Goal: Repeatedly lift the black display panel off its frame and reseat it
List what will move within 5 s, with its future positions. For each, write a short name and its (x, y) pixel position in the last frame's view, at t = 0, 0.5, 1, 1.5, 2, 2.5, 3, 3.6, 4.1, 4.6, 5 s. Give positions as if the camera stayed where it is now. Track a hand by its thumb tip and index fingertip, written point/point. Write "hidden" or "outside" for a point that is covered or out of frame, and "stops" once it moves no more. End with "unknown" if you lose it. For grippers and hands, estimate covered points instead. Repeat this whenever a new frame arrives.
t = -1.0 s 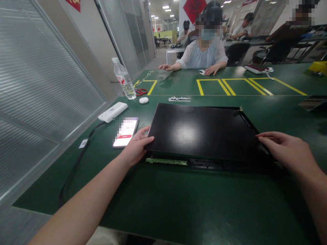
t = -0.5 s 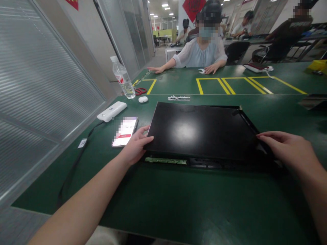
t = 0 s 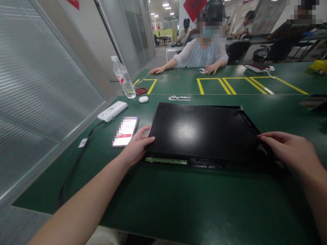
left hand: (157, 139)/(154, 128) (158, 138)/(155, 127) (155, 140)/(155, 130) (156, 141)/(156, 132) (156, 141)/(156, 132) (156, 142)/(156, 133) (156, 142)/(156, 133) (156, 142)/(156, 133) (156, 142)/(155, 131) (157, 155)/(159, 137) (156, 154)/(160, 142)

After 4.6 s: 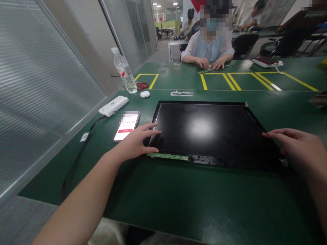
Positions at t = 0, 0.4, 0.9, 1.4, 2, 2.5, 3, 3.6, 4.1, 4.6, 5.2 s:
left hand: (158, 151)/(161, 133) (157, 149)/(162, 137) (157, 149)/(163, 140) (155, 148)/(164, 142) (158, 148)/(160, 135) (157, 141)/(154, 129) (158, 140)/(155, 129) (158, 141)/(156, 130) (154, 137)/(152, 125) (150, 134)/(152, 132) (150, 129)/(153, 121)
right hand: (268, 135)/(269, 136) (264, 136)/(263, 132) (256, 140)/(252, 134) (254, 141)/(250, 134) (259, 138)/(256, 134) (260, 138)/(259, 133) (269, 143)/(259, 133) (269, 144)/(258, 133) (274, 139)/(269, 129) (275, 136)/(271, 130) (268, 137)/(263, 135)

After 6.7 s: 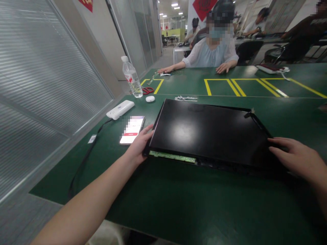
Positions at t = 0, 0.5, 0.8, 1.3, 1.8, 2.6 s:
left hand: (158, 132)/(155, 124) (161, 134)/(158, 124) (165, 133)/(162, 130) (158, 137)/(164, 130) (161, 134)/(164, 130) (165, 137)/(166, 129)

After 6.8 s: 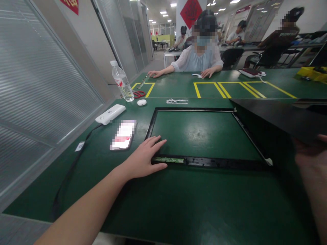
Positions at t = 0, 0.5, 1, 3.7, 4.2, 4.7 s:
black display panel: (299, 119) (299, 123) (298, 123) (206, 133) (206, 131) (193, 126)
right hand: (319, 134)/outside (313, 139)/(315, 139) (310, 142)/(312, 141) unknown

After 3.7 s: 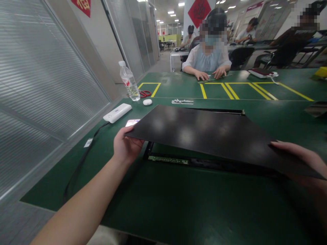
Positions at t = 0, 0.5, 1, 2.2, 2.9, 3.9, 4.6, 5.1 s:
black display panel: (212, 135) (212, 133) (198, 127) (205, 127) (206, 130) stops
left hand: (134, 126)/(139, 121) (142, 130)/(148, 124) (135, 127)/(139, 121) (152, 133)/(156, 123) (153, 133)/(157, 125) (157, 136)/(160, 128) (161, 139)/(162, 130) (160, 139)/(160, 129)

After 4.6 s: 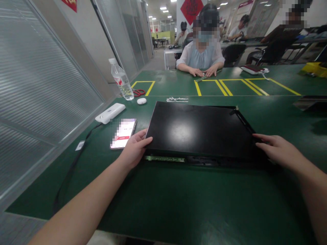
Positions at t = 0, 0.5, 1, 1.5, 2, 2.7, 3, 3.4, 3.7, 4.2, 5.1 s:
left hand: (156, 139)/(157, 129) (155, 138)/(155, 129) (156, 138)/(156, 128) (156, 139)/(155, 126) (154, 137)/(153, 123) (154, 141)/(154, 130) (153, 142)/(154, 132) (155, 142)/(155, 134) (155, 141)/(155, 134) (156, 147)/(160, 138) (154, 152)/(157, 148)
right hand: (254, 144)/(250, 139) (262, 149)/(250, 137) stops

